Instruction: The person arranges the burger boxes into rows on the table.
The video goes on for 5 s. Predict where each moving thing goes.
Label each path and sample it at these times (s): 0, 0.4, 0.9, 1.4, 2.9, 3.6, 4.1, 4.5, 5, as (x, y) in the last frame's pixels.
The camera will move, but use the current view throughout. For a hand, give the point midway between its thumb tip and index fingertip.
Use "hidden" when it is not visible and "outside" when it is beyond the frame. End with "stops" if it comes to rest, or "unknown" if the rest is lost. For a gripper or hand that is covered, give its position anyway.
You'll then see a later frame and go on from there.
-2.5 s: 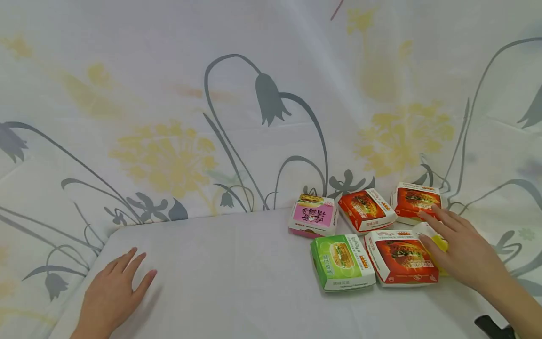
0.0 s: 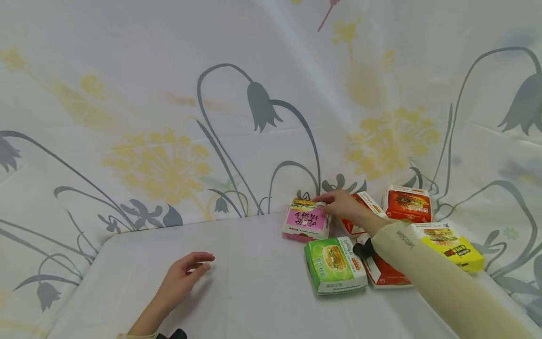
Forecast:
pink burger box: (307, 220) (300, 222) (293, 224) (279, 229) (239, 241) (234, 241) (228, 241) (223, 242) (222, 243)
left hand: (215, 259) (222, 258) (226, 256) (235, 244) (228, 231) (222, 231) (214, 231) (209, 232) (214, 237)
right hand: (319, 206) (314, 207) (305, 209) (292, 213) (253, 226) (249, 227) (246, 229) (244, 234) (243, 239)

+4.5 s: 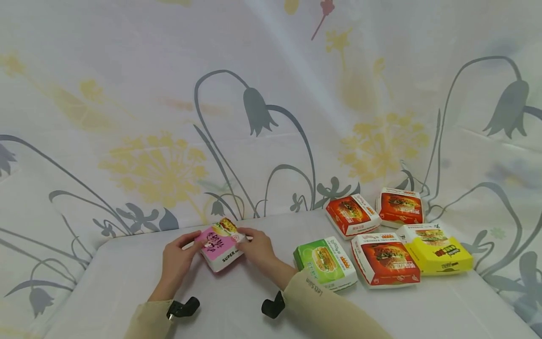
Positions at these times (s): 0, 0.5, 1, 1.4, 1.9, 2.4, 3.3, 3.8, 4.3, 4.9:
right hand: (241, 236) (239, 242) (236, 253) (242, 243) (239, 236) (237, 240) (234, 242) (232, 246) (229, 248) (228, 247)

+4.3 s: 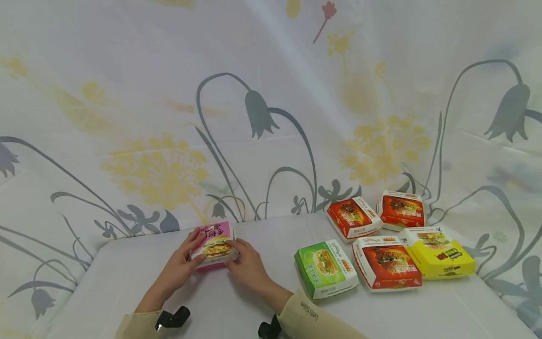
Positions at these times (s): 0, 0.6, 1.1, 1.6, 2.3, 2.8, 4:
right hand: (230, 250) (228, 249) (229, 249) (229, 244) (238, 247) (286, 249) (324, 258)

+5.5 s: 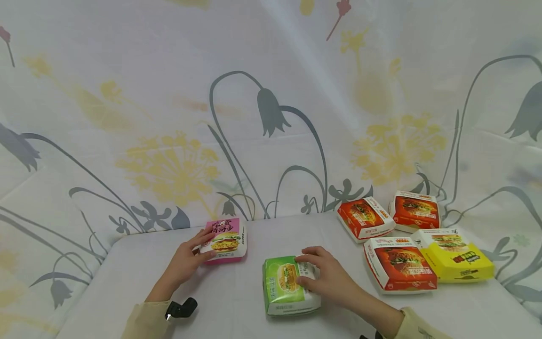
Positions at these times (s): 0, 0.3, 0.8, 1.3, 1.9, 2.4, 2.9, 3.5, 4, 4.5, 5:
green burger box: (291, 284) (276, 289) (254, 294) (236, 295) (228, 293) (225, 291) (223, 292) (220, 294) stops
left hand: (219, 240) (220, 240) (220, 239) (221, 240) (217, 235) (197, 248) (204, 270) (210, 281) (205, 281) (209, 278) (212, 276)
right hand: (296, 270) (281, 273) (259, 277) (243, 277) (234, 276) (232, 275) (229, 275) (234, 275) (240, 281) (238, 288) (238, 275)

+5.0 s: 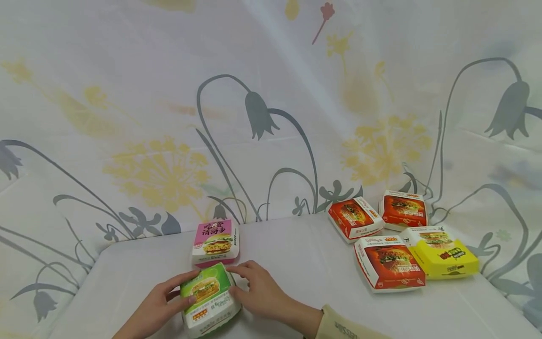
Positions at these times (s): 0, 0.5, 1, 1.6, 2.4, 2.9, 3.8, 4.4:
right hand: (229, 278) (226, 274) (226, 276) (225, 275) (239, 262) (280, 219) (351, 197) (354, 203)

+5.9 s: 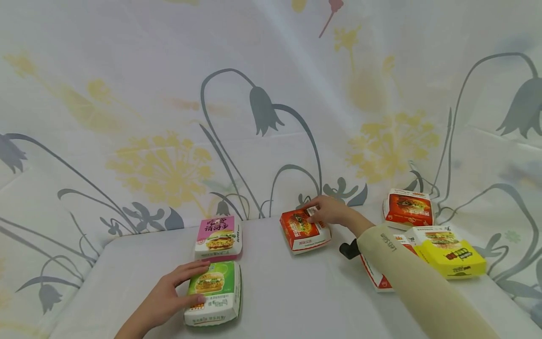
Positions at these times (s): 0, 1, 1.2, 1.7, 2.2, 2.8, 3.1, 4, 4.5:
red burger box: (305, 230) (283, 233) (282, 232) (280, 232) stops
left hand: (214, 280) (212, 277) (212, 261) (247, 229) (262, 228) (266, 230) (265, 229) (273, 231) (273, 233)
right hand: (306, 215) (287, 217) (286, 217) (286, 218) (283, 218) (286, 220) (288, 223) (291, 232) (289, 231)

